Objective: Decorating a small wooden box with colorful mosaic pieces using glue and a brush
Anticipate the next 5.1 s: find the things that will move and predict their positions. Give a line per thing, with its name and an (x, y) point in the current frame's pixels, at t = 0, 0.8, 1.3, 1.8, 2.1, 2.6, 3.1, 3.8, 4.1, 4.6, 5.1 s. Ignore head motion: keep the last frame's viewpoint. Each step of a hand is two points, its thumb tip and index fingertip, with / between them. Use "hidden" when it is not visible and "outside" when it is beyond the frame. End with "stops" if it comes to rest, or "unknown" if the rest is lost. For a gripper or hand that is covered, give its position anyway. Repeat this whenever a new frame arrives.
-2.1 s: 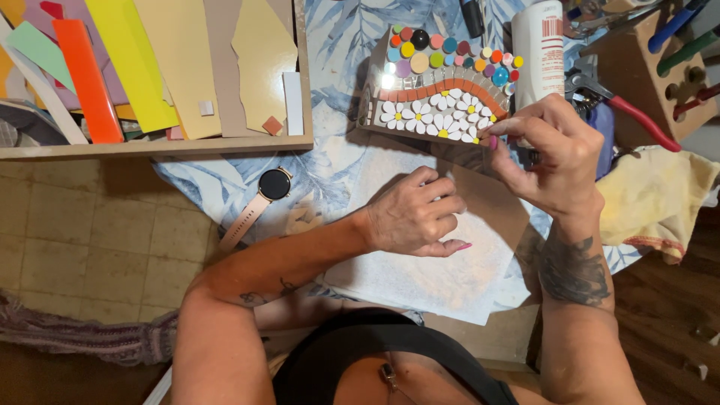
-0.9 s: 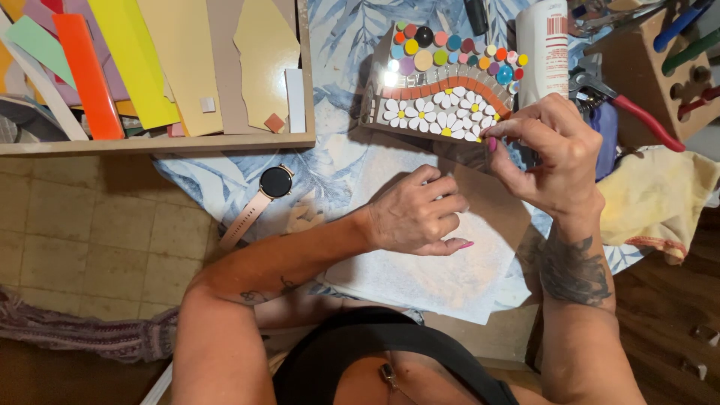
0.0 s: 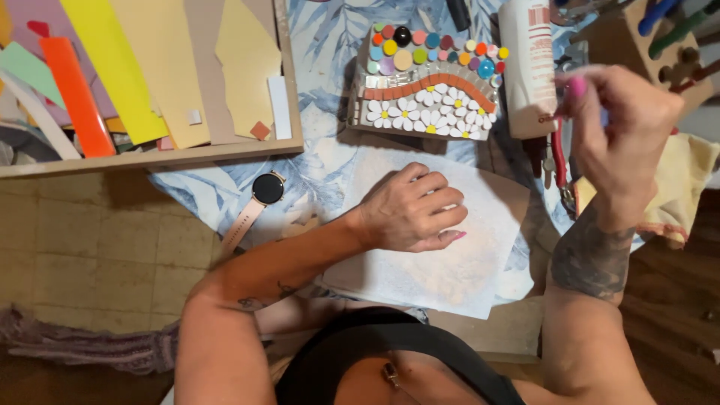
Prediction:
thin wooden-handled brush: hidden (505, 85) (674, 98) (645, 113) (638, 114) (631, 124) (630, 124) (627, 130) (625, 131) stops
left hand: (465, 229)/(455, 211) (480, 172)/(498, 74) (475, 150)/(475, 82) (479, 145)/(476, 91) (478, 145)/(477, 92) (475, 146)/(477, 90) stops
right hand: (568, 77)/(553, 84) (503, 124)/(525, 129) (619, 101)/(595, 111) (553, 119)/(534, 130) (547, 121)/(529, 130) (550, 122)/(530, 129) (549, 122)/(529, 130) (547, 122)/(530, 128) (547, 123)/(530, 129) stops

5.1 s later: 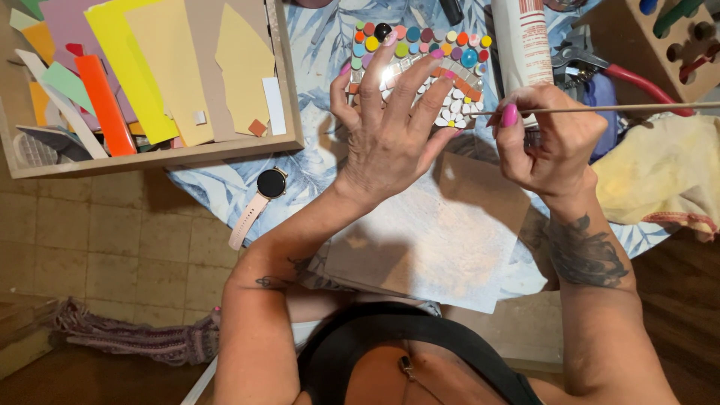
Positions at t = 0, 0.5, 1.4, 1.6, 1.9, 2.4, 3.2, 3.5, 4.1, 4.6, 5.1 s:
thin wooden-handled brush: (595, 109) (596, 113) (593, 119) (592, 123) (592, 126) (596, 112) (595, 128) (597, 114) (596, 122) (597, 135) (596, 124)
left hand: (456, 128)/(444, 78) (458, 127)/(448, 87) (457, 122)/(459, 100) (446, 118)/(459, 107) (443, 120)/(458, 116) (447, 115)/(451, 114) (443, 121)/(458, 113) (444, 116)/(453, 110) (442, 116)/(455, 109) (448, 115)/(454, 117) (449, 101)/(446, 104)
right hand: (511, 103)/(500, 111) (514, 106)/(502, 110) (511, 110)/(499, 113) (510, 113)/(499, 112) (508, 116)/(499, 113) (514, 108)/(504, 113) (509, 116)/(499, 114) (510, 108)/(504, 109) (508, 112)/(502, 112) (507, 118)/(496, 120) (525, 114)/(513, 111)

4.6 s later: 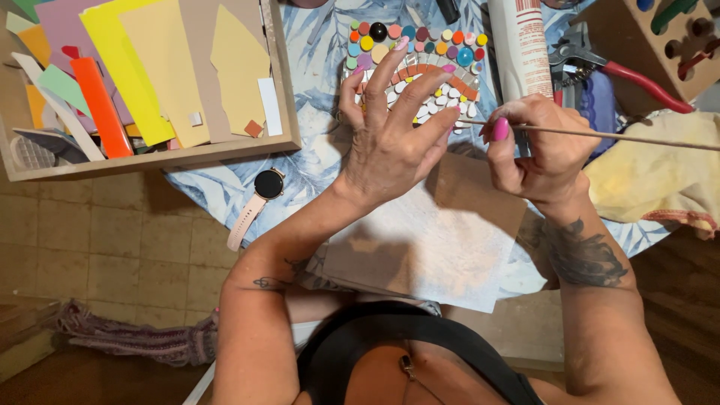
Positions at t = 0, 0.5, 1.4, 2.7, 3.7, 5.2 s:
thin wooden-handled brush: (593, 134) (592, 123) (582, 119) hidden hidden hidden
small white petal mosaic piece: hidden (447, 106) (421, 84) (426, 90) stops
left hand: (445, 115)/(450, 117) (445, 101)/(442, 104) (407, 88)/(414, 85) (414, 92)/(418, 91) stops
right hand: (503, 118)/(492, 119) (521, 113)/(509, 111) (497, 110)/(489, 114) (499, 88)/(500, 86) (470, 109)/(469, 102) (475, 115)/(479, 100)

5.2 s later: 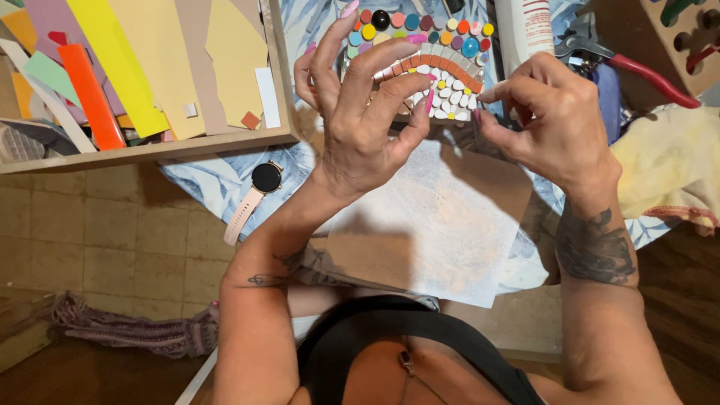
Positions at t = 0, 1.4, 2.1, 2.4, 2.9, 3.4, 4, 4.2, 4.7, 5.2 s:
small white petal mosaic piece: (433, 84) (434, 87) (436, 90) (435, 89) (433, 89) (434, 93) (461, 228) (448, 244) (431, 267) (414, 263)
left hand: (419, 88)/(424, 86) (416, 91)/(424, 85) (419, 95)/(428, 89) (419, 92)/(427, 86) (419, 91)/(426, 86) (420, 95)/(429, 92) (453, 232)/(458, 220) (437, 251)/(445, 236) (425, 284)/(430, 268) (404, 276)/(412, 267)
right hand: (480, 111)/(485, 95) (467, 135)/(484, 121) (496, 104)/(507, 94) (487, 104)/(496, 95) (486, 102)/(493, 96) (496, 99)/(500, 96) (480, 223)/(457, 225) (460, 246)/(441, 248) (433, 260)/(423, 267) (424, 257)/(410, 265)

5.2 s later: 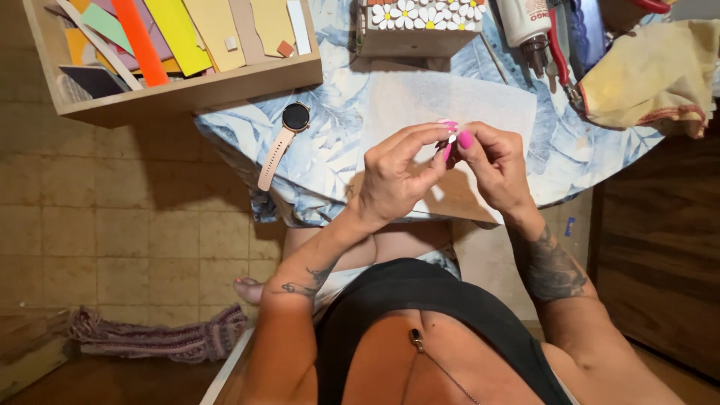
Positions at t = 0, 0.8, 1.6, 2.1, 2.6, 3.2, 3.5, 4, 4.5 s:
small white petal mosaic piece: (452, 138) hidden hidden (445, 161) (443, 163) (440, 164) (441, 166) hidden hidden
left hand: (445, 148)/(453, 132) (426, 208)/(425, 179) (423, 214)/(424, 180) (440, 182)/(442, 156) (441, 177)/(444, 161) (437, 176)/(443, 155) (436, 176)/(441, 157) (434, 191)/(431, 163) (428, 200)/(426, 170)
right hand: (459, 133)/(446, 152) (436, 145)/(445, 150) (432, 155)/(437, 144) (451, 164)/(452, 180) (450, 158)/(447, 181) (447, 157)/(438, 175) (447, 158)/(440, 181) (455, 169)/(464, 171) (420, 128)/(430, 135)

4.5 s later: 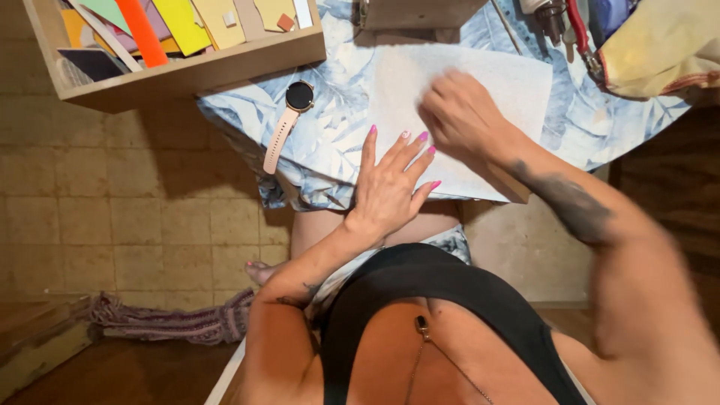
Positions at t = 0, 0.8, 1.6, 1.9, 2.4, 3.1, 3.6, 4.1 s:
left hand: (436, 183)/(434, 152) (446, 155)/(451, 133) (440, 172)/(439, 149) (429, 183)/(429, 159) (429, 182)/(428, 158) (438, 150)/(443, 133) (439, 151)/(442, 136) (426, 179)/(426, 156)
right hand: (426, 109)/(437, 116) (455, 134)/(449, 162) (463, 144)/(470, 147) (424, 124)/(434, 130) (487, 140)/(487, 135) (443, 135)/(442, 158) (444, 136)/(447, 149) (419, 101)/(432, 105)

